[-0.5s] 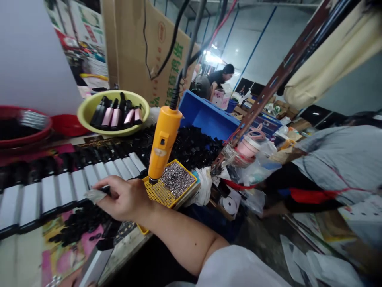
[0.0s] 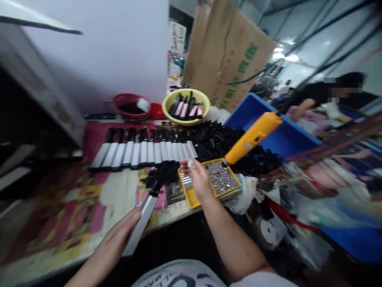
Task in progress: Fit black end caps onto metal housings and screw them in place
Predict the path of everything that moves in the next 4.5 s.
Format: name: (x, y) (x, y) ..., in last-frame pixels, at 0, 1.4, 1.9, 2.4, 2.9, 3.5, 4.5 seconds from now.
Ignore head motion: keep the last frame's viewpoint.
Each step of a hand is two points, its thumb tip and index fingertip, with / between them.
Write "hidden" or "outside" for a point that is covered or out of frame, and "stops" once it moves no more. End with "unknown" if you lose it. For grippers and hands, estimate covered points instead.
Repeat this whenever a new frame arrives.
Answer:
silver metal housing with black handle: (145, 215) (136, 241) (137, 236) (134, 224) (114, 250) (120, 253) (153, 219)
left hand: (135, 221)/(139, 214) (137, 214)/(154, 216) (140, 217)/(150, 223) (134, 228)/(136, 224) (127, 211)/(138, 212) (140, 223)/(137, 225) (161, 210)/(159, 205)
right hand: (185, 164)/(179, 164) (155, 197)/(157, 197) (155, 200)/(158, 197) (144, 229)/(140, 219) (161, 195)/(158, 195) (149, 200)/(146, 192) (239, 161)/(238, 157)

